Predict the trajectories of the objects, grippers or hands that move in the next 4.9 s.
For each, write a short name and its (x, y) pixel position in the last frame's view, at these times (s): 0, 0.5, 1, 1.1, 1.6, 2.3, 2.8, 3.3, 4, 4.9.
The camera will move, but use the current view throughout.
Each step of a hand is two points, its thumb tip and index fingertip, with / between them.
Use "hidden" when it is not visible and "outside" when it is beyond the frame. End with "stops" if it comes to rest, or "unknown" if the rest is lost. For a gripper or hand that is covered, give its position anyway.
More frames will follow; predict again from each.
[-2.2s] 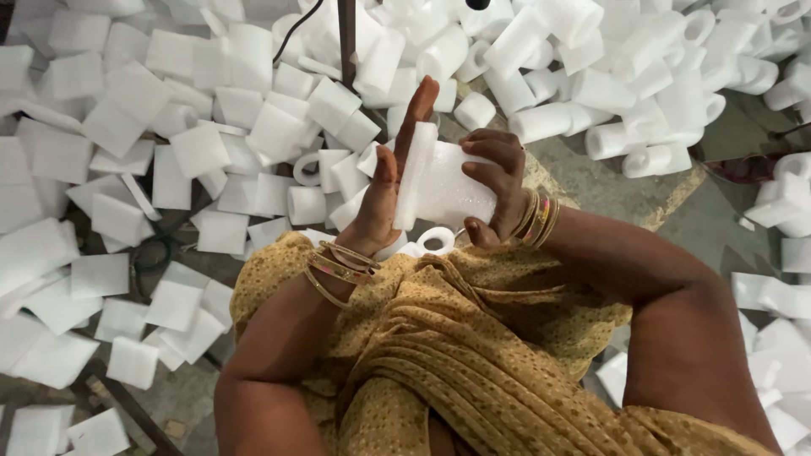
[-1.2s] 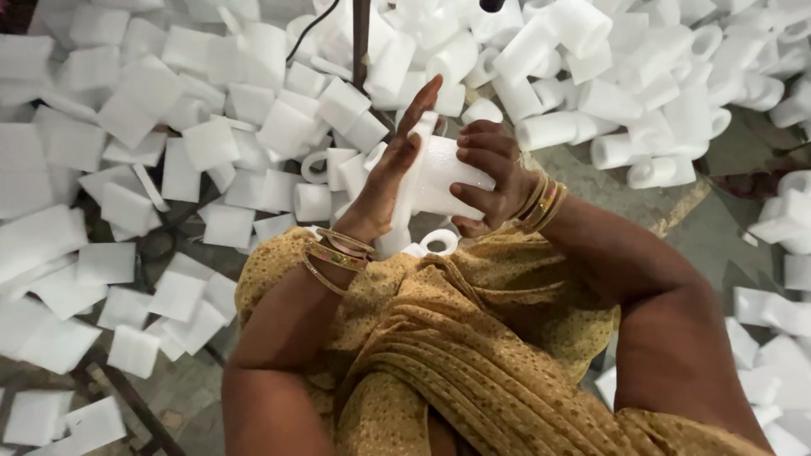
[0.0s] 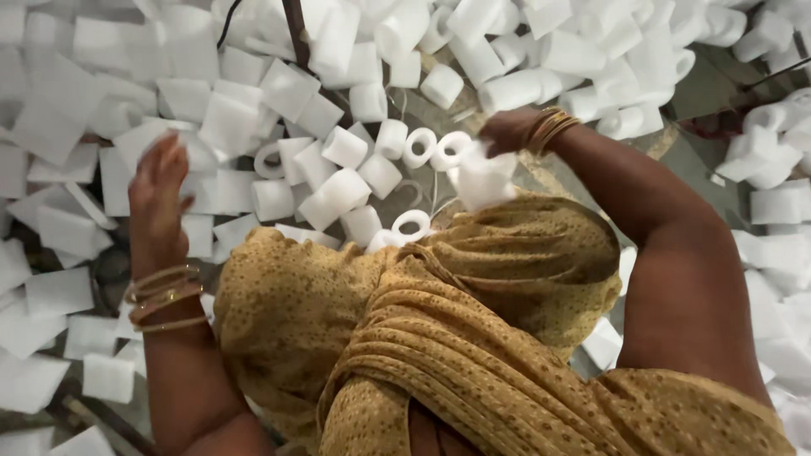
white foam tube: (451, 151) (451, 151) (452, 147) (452, 153) (466, 177) (527, 169) (284, 375) (378, 187) (460, 111) (444, 29)
white foam square: (195, 236) (195, 236) (195, 236) (195, 236) (197, 234) (222, 249) (283, 198) (373, 178) (426, 138) (413, 78)
left hand: (182, 160)/(172, 139) (220, 231)/(179, 245) (251, 224)/(196, 223) (237, 230)/(186, 236) (233, 233)/(187, 236) (229, 240)/(207, 234) (289, 180)/(262, 117) (351, 138)/(366, 113) (375, 102)/(415, 102) (333, 50)/(409, 40)
right hand: (490, 156)/(482, 140) (492, 74)/(498, 51) (450, 181)/(454, 153) (452, 186)/(454, 158) (475, 194)/(474, 178) (536, 170)/(544, 122) (423, 213)/(426, 61) (413, 197)/(420, 50) (440, 140)/(457, 49) (434, 65)/outside

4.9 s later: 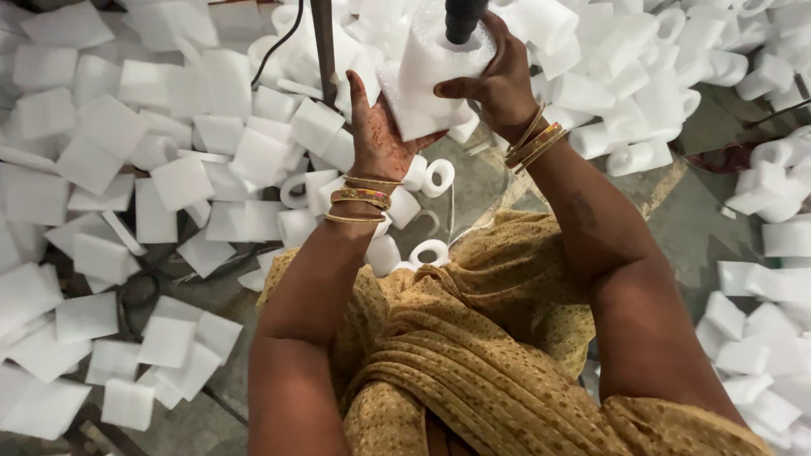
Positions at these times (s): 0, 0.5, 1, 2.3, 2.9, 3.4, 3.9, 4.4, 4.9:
white foam tube: (446, 66) (451, 76) (429, 143) (420, 228) (417, 206) (417, 205) (421, 192) (418, 166) (431, 153)
white foam square: (418, 104) (420, 114) (379, 163) (367, 232) (372, 198) (362, 208) (373, 198) (366, 187) (376, 159)
left hand: (344, 75)/(417, 67) (350, 84)/(421, 76) (343, 151)/(385, 117) (344, 188)/(386, 129) (362, 176)/(396, 143) (349, 189)/(381, 128) (369, 188)/(387, 111) (358, 175)/(360, 103) (375, 172)/(366, 101)
right hand: (439, 91)/(455, 12) (446, 101)/(467, 23) (431, 194)/(479, 96) (431, 271)/(432, 227) (421, 253)/(408, 252) (446, 227)/(428, 143) (420, 262)/(415, 203) (423, 203)/(430, 122) (435, 202)/(441, 105)

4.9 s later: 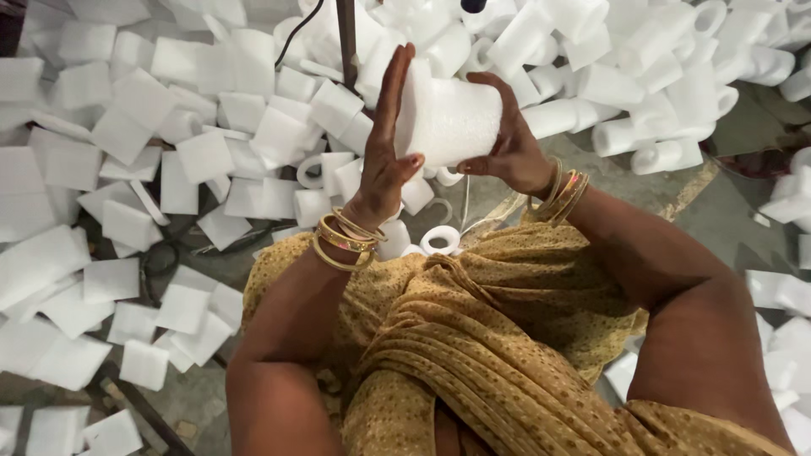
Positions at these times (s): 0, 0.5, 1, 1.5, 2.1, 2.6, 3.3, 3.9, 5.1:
white foam tube: (440, 241) (440, 241) (440, 241) (440, 241) (415, 225) (413, 237) (412, 232) (422, 225) (461, 133)
white foam square: hidden hidden hidden hidden hidden hidden (285, 225) (272, 208) (422, 180)
left hand: (409, 129)/(404, 64) (418, 122)/(413, 62) (372, 108)/(365, 57) (387, 114)/(374, 72) (257, 138)/(238, 107) (245, 217)/(231, 214) (293, 208)/(252, 212) (283, 204)/(262, 202) (402, 136)/(423, 136)
right hand: (462, 170)/(474, 75) (480, 134)/(479, 94) (532, 144)/(535, 139) unknown

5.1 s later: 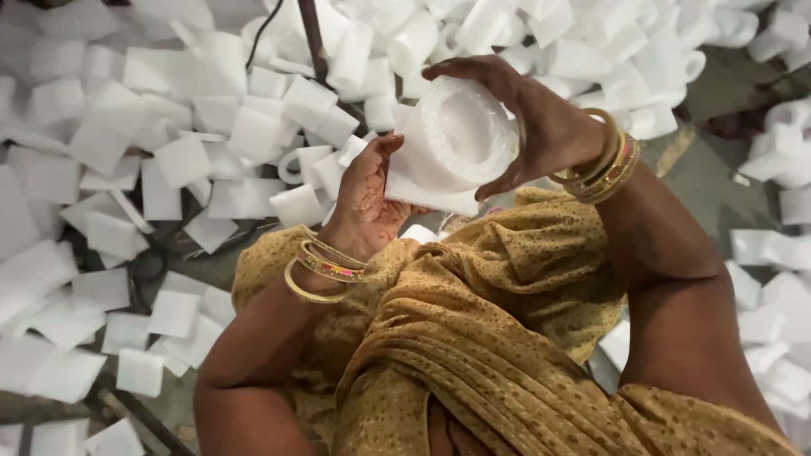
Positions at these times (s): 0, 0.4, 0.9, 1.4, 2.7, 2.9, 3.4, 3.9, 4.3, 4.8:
white foam tube: (461, 133) (479, 114) (468, 93) (458, 40) (396, 20) (404, 86) (429, 176) (405, 206) (398, 216) (387, 208)
white foam square: (418, 180) (438, 179) (431, 153) (419, 110) (408, 94) (407, 132) (389, 177) (366, 195) (362, 200) (356, 197)
left hand: (393, 136)/(415, 134) (413, 124)/(436, 129) (399, 125)/(427, 125) (355, 70)/(416, 74) (354, 61)/(409, 56) (368, 92)/(413, 90) (344, 157)/(396, 105) (315, 185)/(377, 111) (317, 169)/(382, 107) (311, 178)/(360, 101)
right hand: (487, 204)/(447, 67) (469, 187)/(477, 70) (455, 156)/(472, 66) (431, 106)/(440, 29) (427, 96)/(453, 5) (445, 144)/(463, 51) (454, 230)/(456, 139) (429, 257)/(429, 184) (420, 269)/(415, 220) (416, 246)/(411, 193)

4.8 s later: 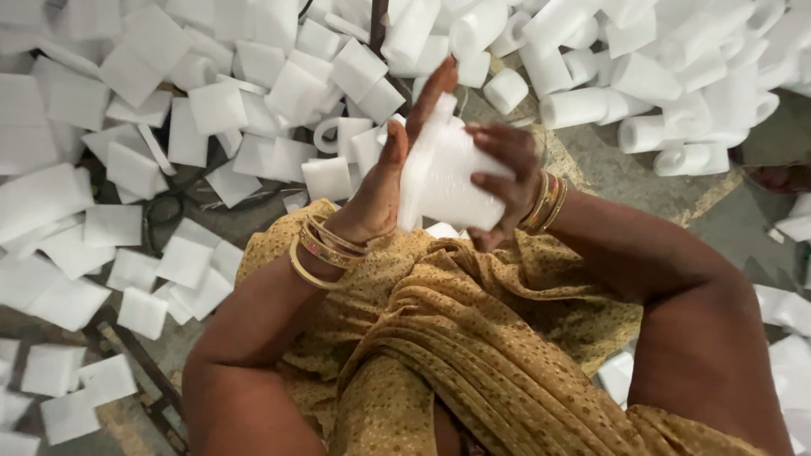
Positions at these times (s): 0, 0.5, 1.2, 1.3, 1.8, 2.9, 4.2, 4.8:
white foam tube: (464, 177) (458, 156) (457, 129) (455, 125) (464, 125) hidden hidden hidden
white foam square: (422, 162) (409, 159) (423, 98) (424, 95) (431, 96) hidden hidden hidden
white foam tube: (443, 164) (443, 164) (443, 164) (443, 164) (443, 164) (443, 164) (450, 162) (418, 84)
white foam square: hidden hidden hidden hidden hidden hidden (317, 190) (337, 108)
left hand: (387, 133)/(443, 62) (388, 118)/(423, 55) (428, 132)/(427, 42) (428, 132)/(429, 39) (434, 96)/(439, 29) (258, 287)/(259, 283) (316, 193)/(299, 181) (315, 120)/(310, 89)
right hand: (467, 225)/(477, 168) (473, 188)/(477, 117) (485, 154)/(479, 90) (488, 147)/(485, 84) (500, 107)/(476, 83) (531, 129)/(513, 93) (441, 169)/(464, 136) (445, 119)/(443, 92)

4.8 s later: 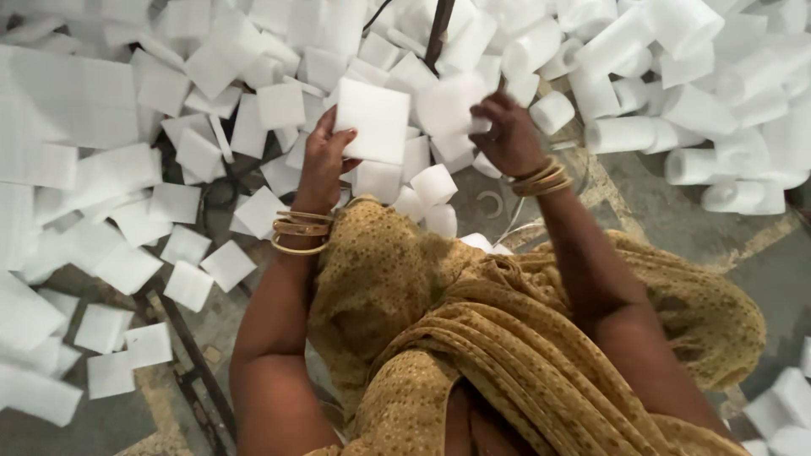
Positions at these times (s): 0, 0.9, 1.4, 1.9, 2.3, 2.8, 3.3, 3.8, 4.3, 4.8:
white foam tube: (452, 106) (556, 147) (583, 136) (581, 110) (540, 94) (558, 47) (578, 36) (553, 92) (548, 173) (534, 184)
white foam square: (373, 122) (491, 140) (518, 159) (530, 146) (505, 128) (521, 88) (523, 77) (501, 113) (510, 142) (499, 151)
left hand: (351, 132)/(349, 102) (496, 110)/(510, 109) (511, 112)/(535, 123) (492, 91)/(543, 109) (475, 83)/(522, 98) (467, 43)/(530, 58) (471, 31)/(538, 48) (473, 59)/(519, 78) (494, 144)/(527, 95) (490, 182)/(508, 107)
right hand: (475, 140)/(476, 115) (546, 221)/(609, 105) (556, 192)/(617, 81) (554, 157)/(615, 65) (523, 139)/(569, 53) (535, 85)/outside (549, 74)/outside (529, 137)/(592, 41) (555, 217)/(586, 127) (547, 224)/(563, 122)

